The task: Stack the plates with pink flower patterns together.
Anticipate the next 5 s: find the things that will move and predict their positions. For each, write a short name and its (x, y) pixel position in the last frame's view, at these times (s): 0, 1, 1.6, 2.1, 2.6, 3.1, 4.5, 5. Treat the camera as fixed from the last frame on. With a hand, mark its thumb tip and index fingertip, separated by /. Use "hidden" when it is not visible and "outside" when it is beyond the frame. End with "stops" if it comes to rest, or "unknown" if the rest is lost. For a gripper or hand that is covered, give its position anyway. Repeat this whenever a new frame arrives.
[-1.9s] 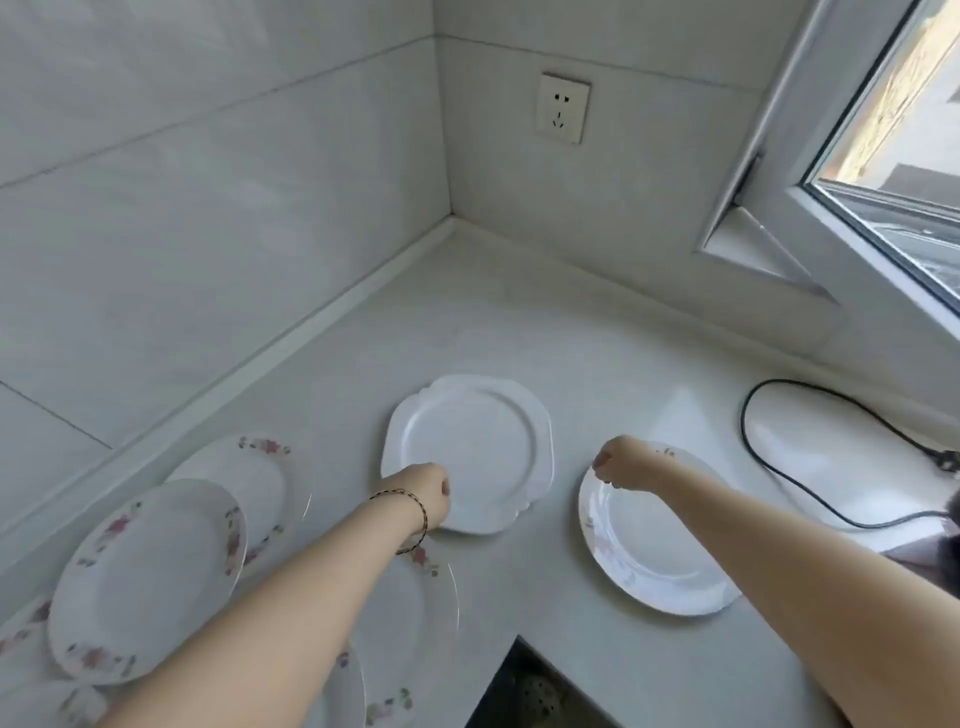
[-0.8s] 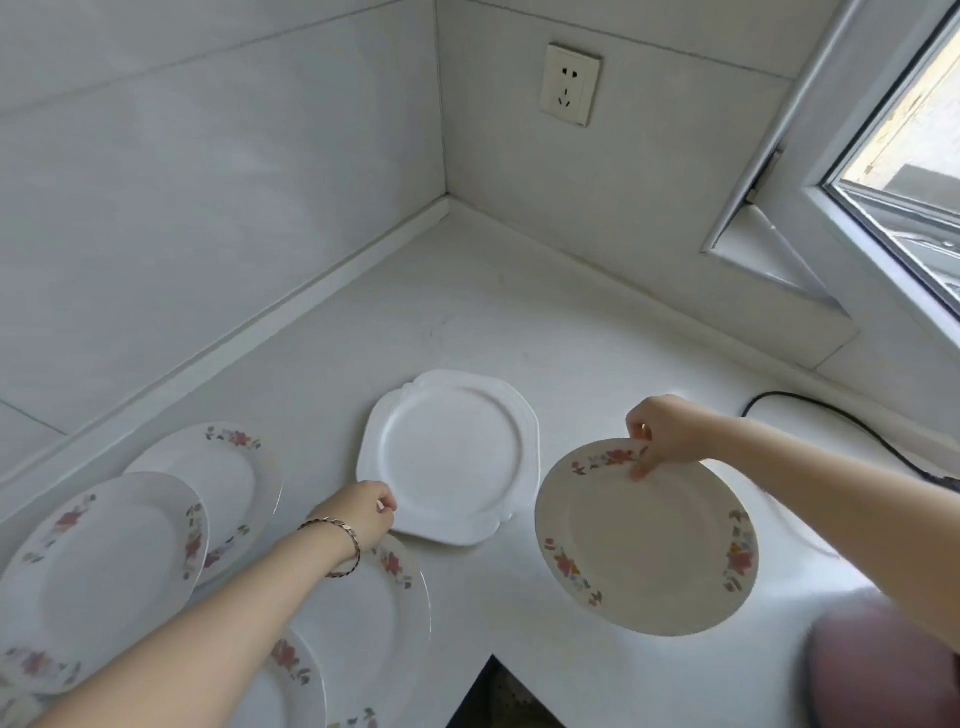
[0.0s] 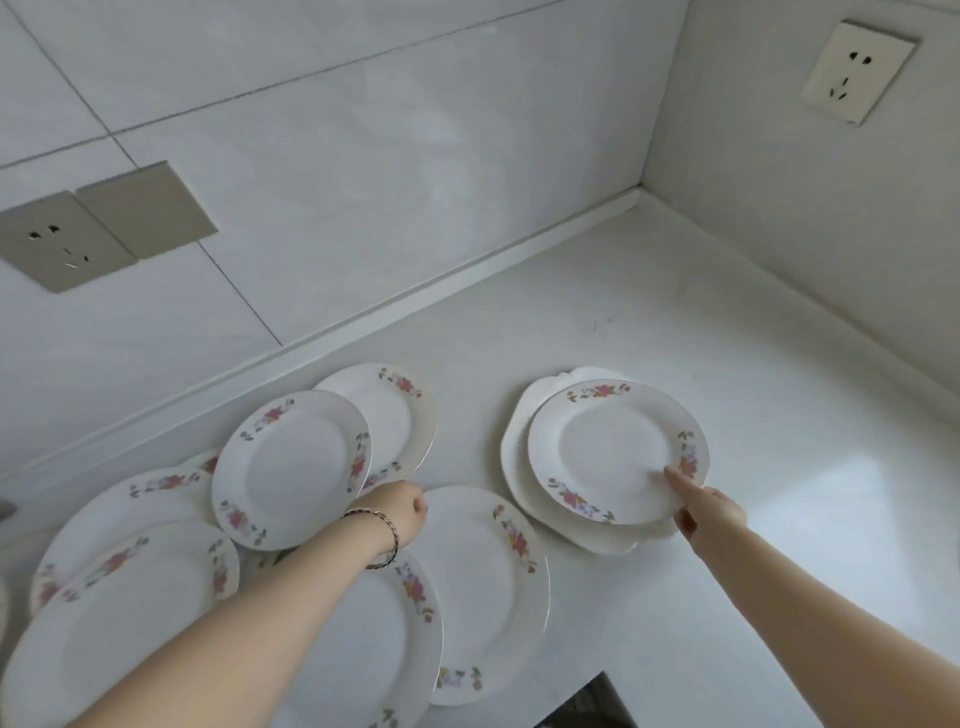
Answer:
white plate with pink flowers: (348, 645) (348, 645) (348, 645) (357, 644) (489, 519) (595, 448) (601, 451) (601, 454)
left hand: (414, 501)/(420, 521) (425, 530)/(437, 540) (268, 572)/(276, 579) (292, 556)/(273, 582) (404, 503)/(404, 521) (522, 461)/(523, 454) (529, 489)/(512, 478) (378, 552)/(368, 575)
right hand: (667, 467)/(687, 490) (652, 496)/(681, 489) (476, 536)/(488, 551) (519, 546)/(523, 556) (687, 547)/(690, 554) (752, 566)/(748, 574) (718, 576)/(716, 588) (658, 586)/(657, 598)

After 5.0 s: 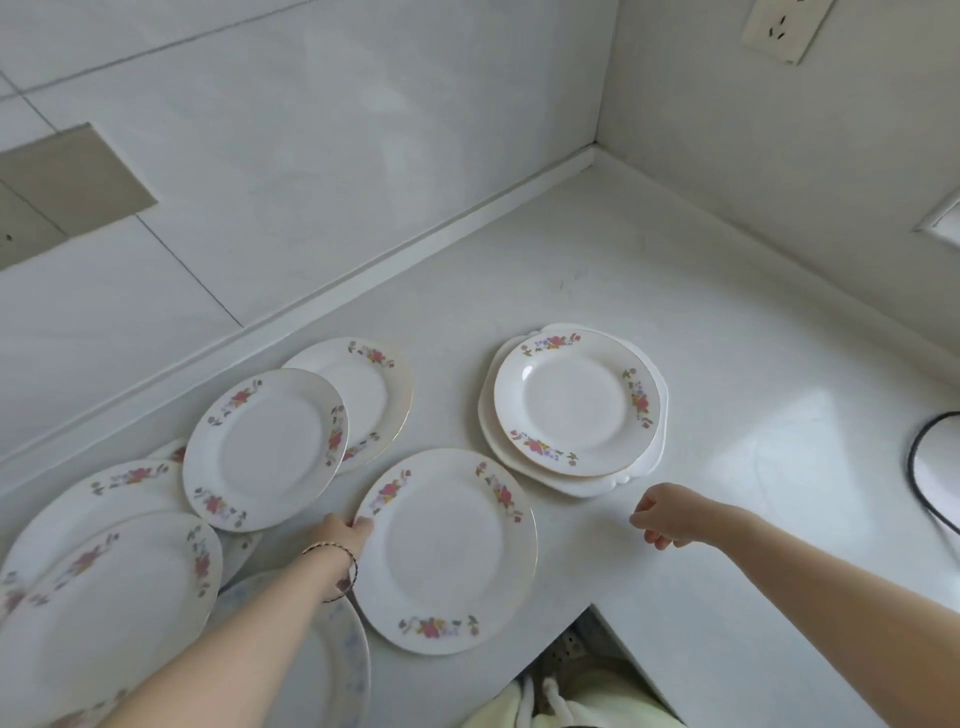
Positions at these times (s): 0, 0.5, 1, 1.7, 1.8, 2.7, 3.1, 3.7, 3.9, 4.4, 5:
white plate with pink flowers: (444, 549) (433, 548) (538, 416) (575, 402) (568, 408) (576, 402) stops
white plate with pink flowers: (102, 621) (102, 621) (102, 621) (102, 621) (102, 621) (102, 621) (102, 621) (102, 621) (128, 617) (127, 613) (388, 462)
left hand: (365, 522)/(357, 545) (353, 510)/(355, 528) (449, 422)/(455, 430) (524, 438)/(523, 432) (519, 447)/(514, 443) (540, 435)/(517, 421) (384, 522)/(389, 523) (66, 689)/(92, 690) outside outside (226, 619)/(240, 627)
right hand: (638, 520)/(638, 531) (643, 525)/(645, 534) (678, 526)/(678, 535) (691, 521)/(691, 528) (688, 520)/(689, 527) (677, 524)/(675, 534) (566, 512)/(574, 520) (255, 592)/(254, 611) (179, 621)/(177, 624) (166, 626)/(162, 618) (443, 473)/(441, 465)

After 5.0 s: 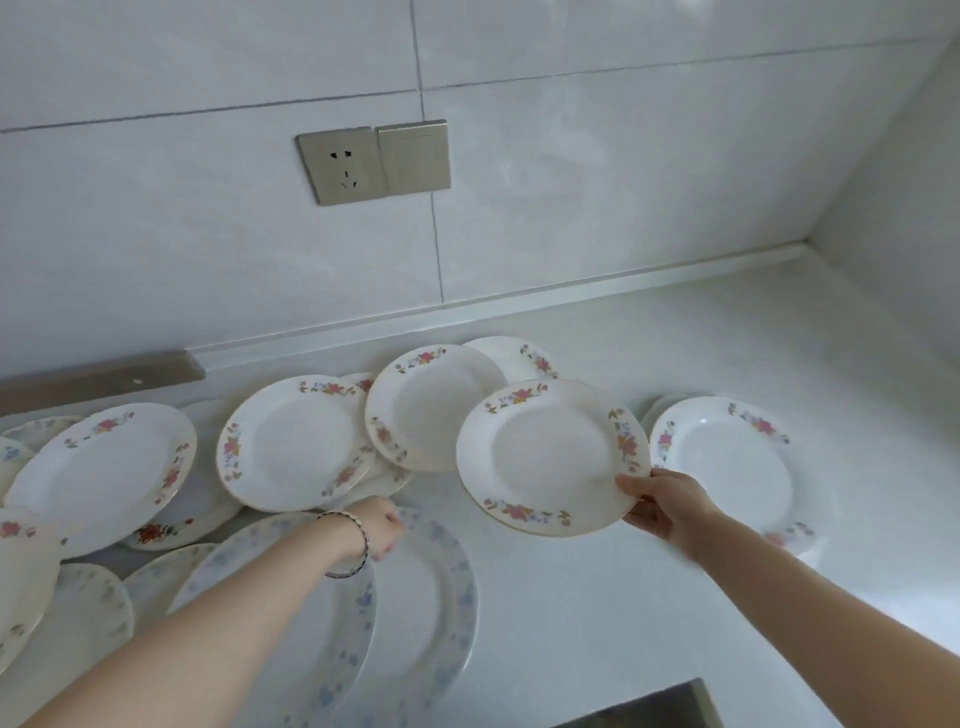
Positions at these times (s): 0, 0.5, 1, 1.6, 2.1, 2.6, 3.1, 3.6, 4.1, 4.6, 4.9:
white plate with pink flowers: (552, 456) (781, 469) (756, 473) (747, 472) (757, 474) (730, 481) (730, 481) (730, 481) (730, 481) hidden hidden
white plate with pink flowers: (432, 405) (432, 405) (432, 405) (432, 405) (432, 405) (432, 405) (438, 403) (481, 399) (782, 452) (786, 472) (772, 472)
left hand: (390, 527)/(399, 538) (558, 517)/(570, 527) (535, 502)/(547, 512) (524, 513)/(534, 522) (517, 516)/(524, 524) (374, 512)/(384, 517) (316, 511)/(320, 520) (370, 506)/(380, 515) (523, 510)/(537, 520) (538, 499)/(550, 508) (533, 497)/(543, 504)
right hand: (612, 485)/(613, 477) (818, 528)/(830, 526) (797, 532)/(808, 539) (795, 528)/(825, 523) (792, 535)/(826, 535) (524, 479)/(531, 481) (449, 448)/(458, 451) (534, 433)/(533, 423) (824, 520)/(845, 522) (814, 544)/(820, 543) (801, 542)/(813, 546)

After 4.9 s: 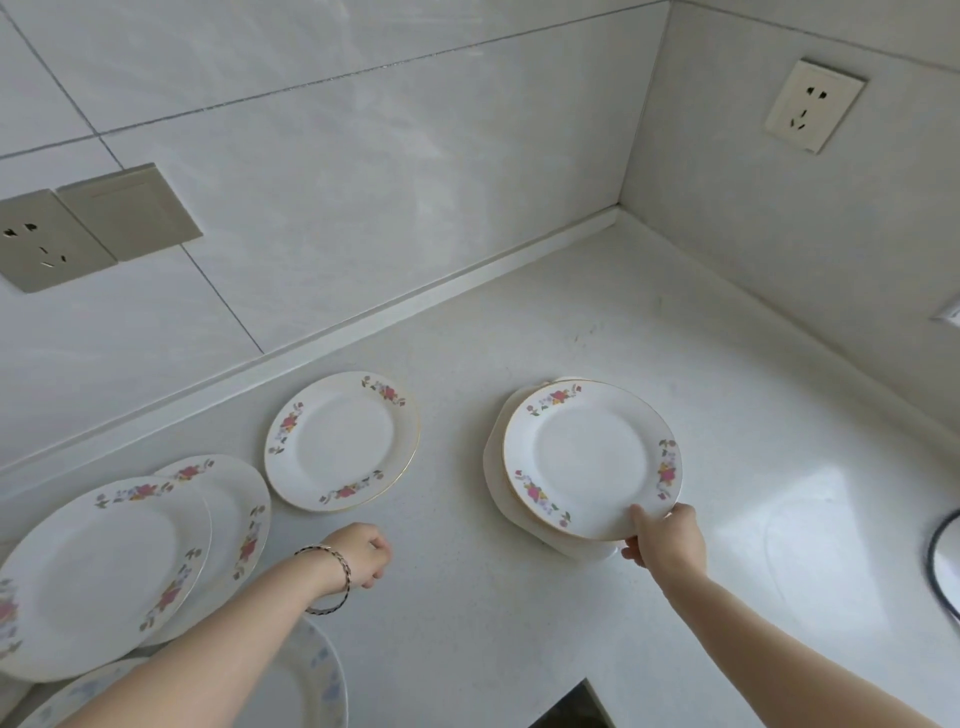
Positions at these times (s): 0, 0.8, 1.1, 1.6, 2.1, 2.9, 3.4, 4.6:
white plate with pink flowers: (593, 458) (588, 456) (538, 441) (538, 441) (538, 441) (538, 441) (538, 441) hidden
white plate with pink flowers: (342, 440) (342, 440) (342, 440) (328, 440) (346, 440) (613, 464) (609, 460) (587, 451)
left hand: (379, 553)/(388, 560) (365, 566)/(374, 575) (299, 584)/(313, 588) (189, 614)/(199, 618) (204, 607)/(212, 613) (399, 569)/(415, 580) (386, 575)/(399, 586) (366, 597)/(377, 605)
right hand: (640, 512)/(653, 511) (625, 504)/(673, 491) (507, 467)/(504, 451) (356, 465)/(373, 481) (381, 468)/(394, 452) (684, 496)/(685, 482) (651, 502)/(668, 505) (573, 479)/(579, 450)

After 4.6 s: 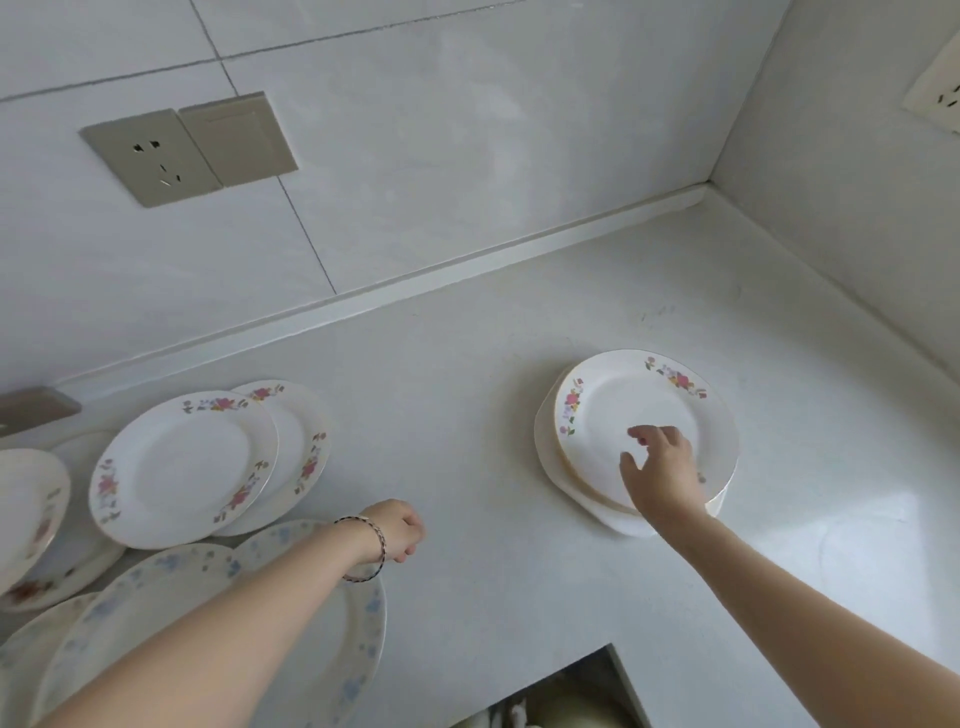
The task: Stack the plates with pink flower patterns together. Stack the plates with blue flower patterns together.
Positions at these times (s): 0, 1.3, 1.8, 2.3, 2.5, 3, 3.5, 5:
white plate with pink flowers: (183, 468) (181, 460) (402, 394) (625, 418) (627, 425) (630, 429) (627, 430) (674, 403)
white plate with blue flowers: (150, 638) (150, 638) (150, 638) hidden hidden hidden hidden (145, 688)
left hand: (412, 529)/(422, 537) (111, 499)/(126, 499) (329, 420)/(344, 420) (567, 427)/(568, 424) (577, 434)/(574, 434) (573, 454)/(580, 461) (570, 450)/(569, 468) (92, 599)/(104, 601)
right hand: (627, 452)/(635, 426) (432, 489)/(444, 478) (650, 512)/(661, 512) (802, 565)/(801, 573) (806, 561)/(804, 565) (802, 570)/(803, 582) (780, 553)/(782, 564) (382, 560)/(405, 559)

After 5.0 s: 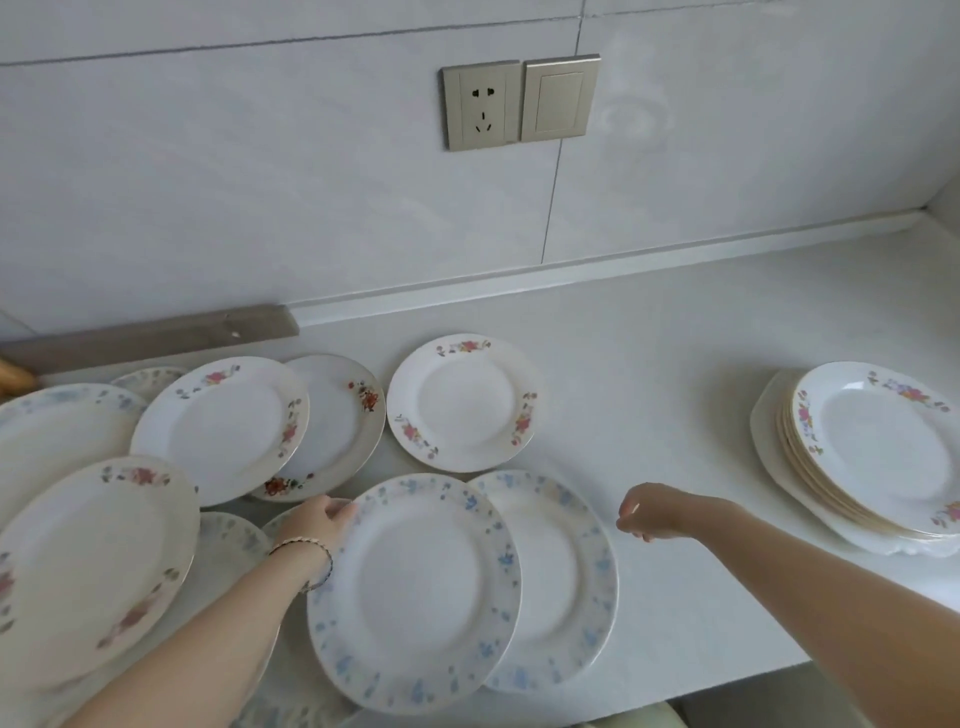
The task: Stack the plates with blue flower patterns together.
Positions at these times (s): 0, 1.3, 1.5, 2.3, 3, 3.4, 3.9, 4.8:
white plate with blue flowers: (415, 591) (846, 459) (868, 455) (888, 448) (902, 437) stops
white plate with blue flowers: (543, 578) (543, 578) (543, 578) (543, 578) (543, 578) (543, 578) (517, 577) (935, 470)
left hand: (354, 502)/(351, 507) (744, 408)/(758, 427) (771, 418)/(780, 437) (799, 426)/(802, 441) (689, 471)/(699, 481) (488, 493)/(494, 511) (363, 512)/(357, 536) (596, 483)/(603, 496)
right hand: (626, 522)/(632, 527) outside outside outside (919, 570)/(904, 579) (703, 536)/(735, 547) (563, 510)/(584, 518) (950, 456)/(945, 444)

